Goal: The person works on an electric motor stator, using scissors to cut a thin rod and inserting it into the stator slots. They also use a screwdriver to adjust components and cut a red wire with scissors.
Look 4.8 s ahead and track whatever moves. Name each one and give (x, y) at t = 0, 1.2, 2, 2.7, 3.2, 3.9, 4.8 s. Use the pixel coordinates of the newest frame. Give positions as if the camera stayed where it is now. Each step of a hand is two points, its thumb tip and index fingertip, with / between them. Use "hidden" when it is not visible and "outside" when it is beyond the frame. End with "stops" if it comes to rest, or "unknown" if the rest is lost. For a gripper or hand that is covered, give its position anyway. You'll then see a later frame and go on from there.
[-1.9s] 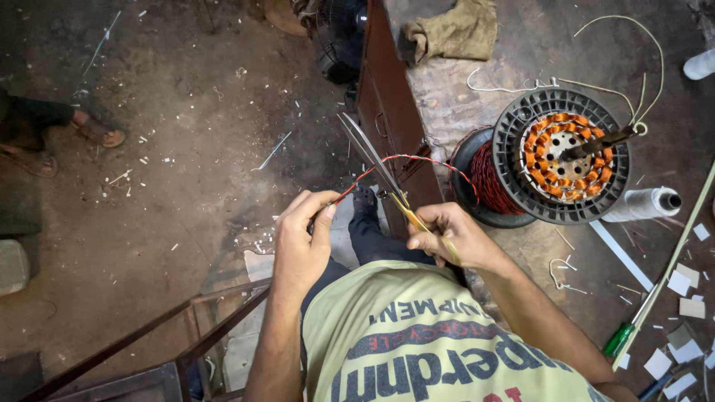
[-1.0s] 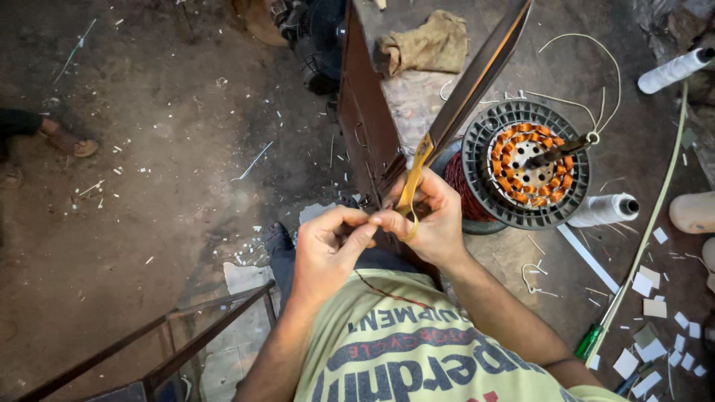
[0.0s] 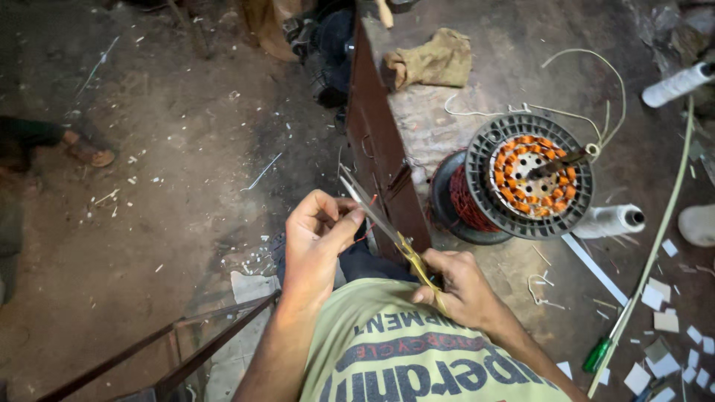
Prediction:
large scissors with brass handles: (401, 242) (410, 248) (409, 245) (411, 248) (407, 246) (397, 201) (388, 197)
piece of red and black wire: (357, 229) (373, 233) (381, 230) (373, 236) (368, 238) (389, 229) (368, 240)
left hand: (356, 215)/(334, 222) (371, 232)/(346, 239) (380, 229)/(379, 222) (381, 233)/(387, 224) (374, 236)/(382, 232) (375, 225)/(381, 227) (363, 239)/(365, 262)
right hand: (412, 298)/(427, 277) (411, 290)/(438, 270) (423, 305)/(441, 281) (416, 294)/(439, 272) (415, 286)/(436, 268) (419, 231)/(396, 246) (383, 263)/(385, 247)

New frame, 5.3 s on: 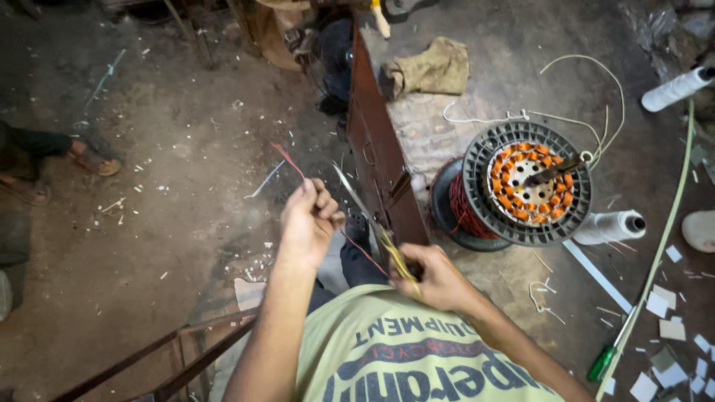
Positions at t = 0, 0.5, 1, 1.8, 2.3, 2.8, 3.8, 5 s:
large scissors with brass handles: (382, 234) (419, 245) (410, 251) (406, 250) (407, 249) (427, 247) (408, 254) (537, 276)
piece of red and black wire: (333, 223) (366, 217) (375, 236) (366, 236) (365, 240) (372, 224) (378, 239) (359, 251)
left hand: (309, 180)/(321, 186) (366, 209)/(371, 202) (380, 221)/(380, 218) (378, 229)/(377, 221) (376, 234)/(372, 222) (373, 224)/(371, 216) (383, 240)/(385, 235) (355, 255)/(355, 250)
right hand: (393, 286)/(398, 275) (432, 298)/(437, 281) (423, 303)/(434, 295) (407, 301)/(427, 277) (409, 295)/(432, 275) (436, 313)/(435, 284) (409, 310)/(427, 279) (542, 317)/(509, 291)

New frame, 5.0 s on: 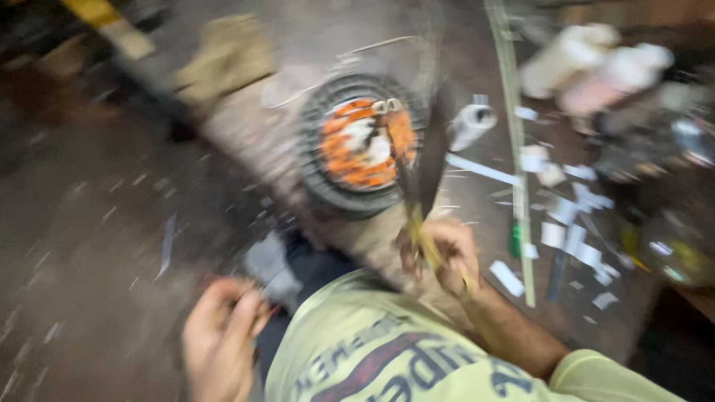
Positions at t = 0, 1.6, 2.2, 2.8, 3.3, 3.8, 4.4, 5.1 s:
large scissors with brass handles: (416, 218) (422, 198) stops
piece of red and black wire: (255, 293) (167, 337) (281, 278) (291, 287) (303, 284) (292, 270) (196, 373) (302, 270)
left hand: (253, 299)/(251, 294) (190, 335)/(186, 327) (285, 264)/(290, 261) (303, 285)/(307, 277) (296, 292)/(299, 283) (281, 281)/(277, 275) outside (286, 281)/(285, 277)

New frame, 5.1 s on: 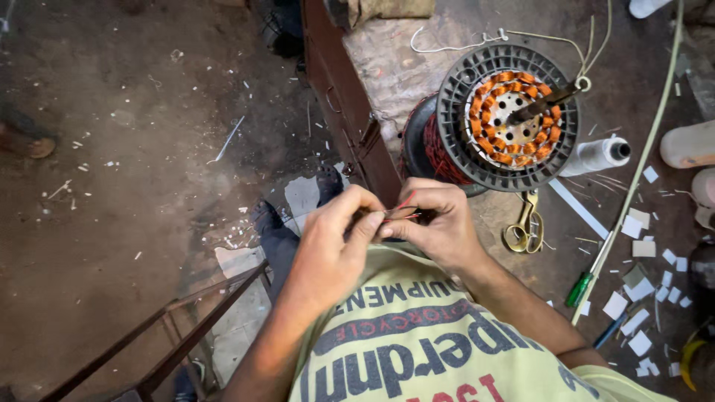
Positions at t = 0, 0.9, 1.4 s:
right hand: (382, 233)/(393, 223) (401, 225)/(404, 226) (401, 224)/(400, 221)

